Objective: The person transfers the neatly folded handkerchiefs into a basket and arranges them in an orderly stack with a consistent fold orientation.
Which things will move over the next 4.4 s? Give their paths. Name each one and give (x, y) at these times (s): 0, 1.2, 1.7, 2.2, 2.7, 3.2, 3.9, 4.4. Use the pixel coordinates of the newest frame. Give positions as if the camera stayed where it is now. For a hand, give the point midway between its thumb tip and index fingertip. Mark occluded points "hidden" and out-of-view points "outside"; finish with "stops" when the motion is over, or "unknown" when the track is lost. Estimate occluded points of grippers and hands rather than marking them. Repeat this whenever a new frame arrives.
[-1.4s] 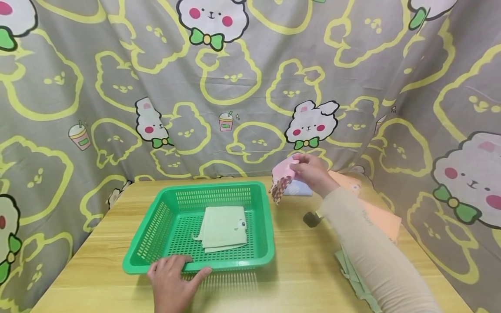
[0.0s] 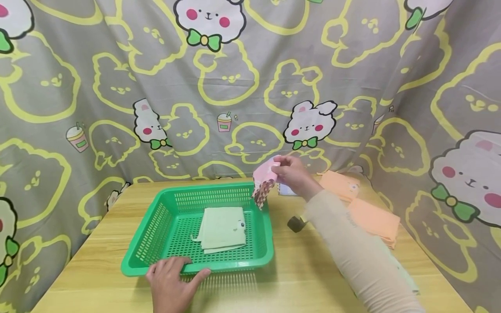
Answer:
pink folded handkerchief: (264, 177) (249, 186) (243, 190) (239, 195) (234, 198) (229, 201) (225, 205) (219, 207)
right hand: (273, 165) (256, 174) (251, 178) (246, 183) (241, 186) (236, 190) (231, 195) (224, 197)

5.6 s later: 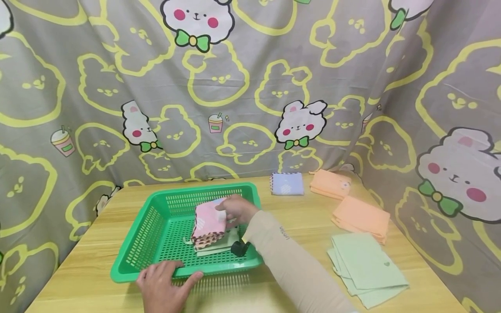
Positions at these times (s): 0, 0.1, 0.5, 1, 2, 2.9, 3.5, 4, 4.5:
right hand: (215, 210) (216, 210) (219, 207) (220, 206) (222, 204) (226, 201) (224, 196) (235, 186) (253, 178)

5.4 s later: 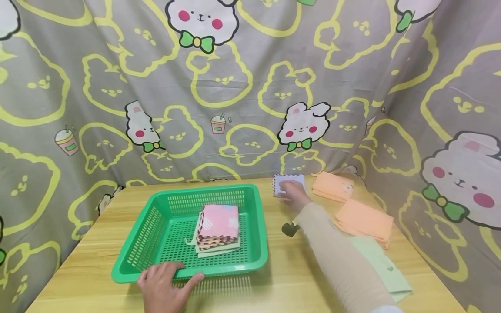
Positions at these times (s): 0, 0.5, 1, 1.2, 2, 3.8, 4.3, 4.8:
right hand: (281, 184) (287, 190) (292, 194) (293, 194) (289, 199) unknown

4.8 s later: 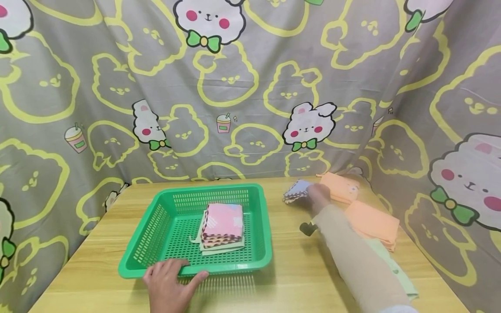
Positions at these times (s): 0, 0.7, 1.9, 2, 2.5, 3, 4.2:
blue folded handkerchief: (297, 191) (301, 191) (298, 184) (298, 183) (295, 179) (292, 177) (280, 173)
right hand: (312, 193) (315, 181) (313, 174) (312, 173) (307, 170) (303, 168) (290, 164)

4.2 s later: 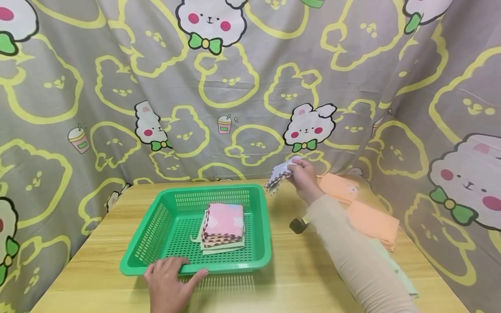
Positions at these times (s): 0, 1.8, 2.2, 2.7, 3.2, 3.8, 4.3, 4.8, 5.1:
blue folded handkerchief: (280, 173) (260, 178) (255, 181) (251, 183) (246, 185) (241, 189) (234, 192) (226, 197) (223, 200)
right hand: (291, 164) (269, 169) (264, 171) (259, 174) (255, 175) (248, 180) (241, 182) (232, 186) (230, 193)

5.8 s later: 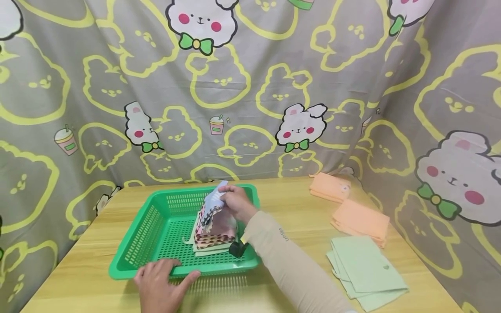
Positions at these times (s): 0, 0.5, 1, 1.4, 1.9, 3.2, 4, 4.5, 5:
blue folded handkerchief: (212, 204) (208, 213) (216, 217) (219, 216) stops
right hand: (217, 197) (212, 201) (216, 203) (217, 203) (219, 202) (224, 194) (255, 174) (287, 169) (307, 174)

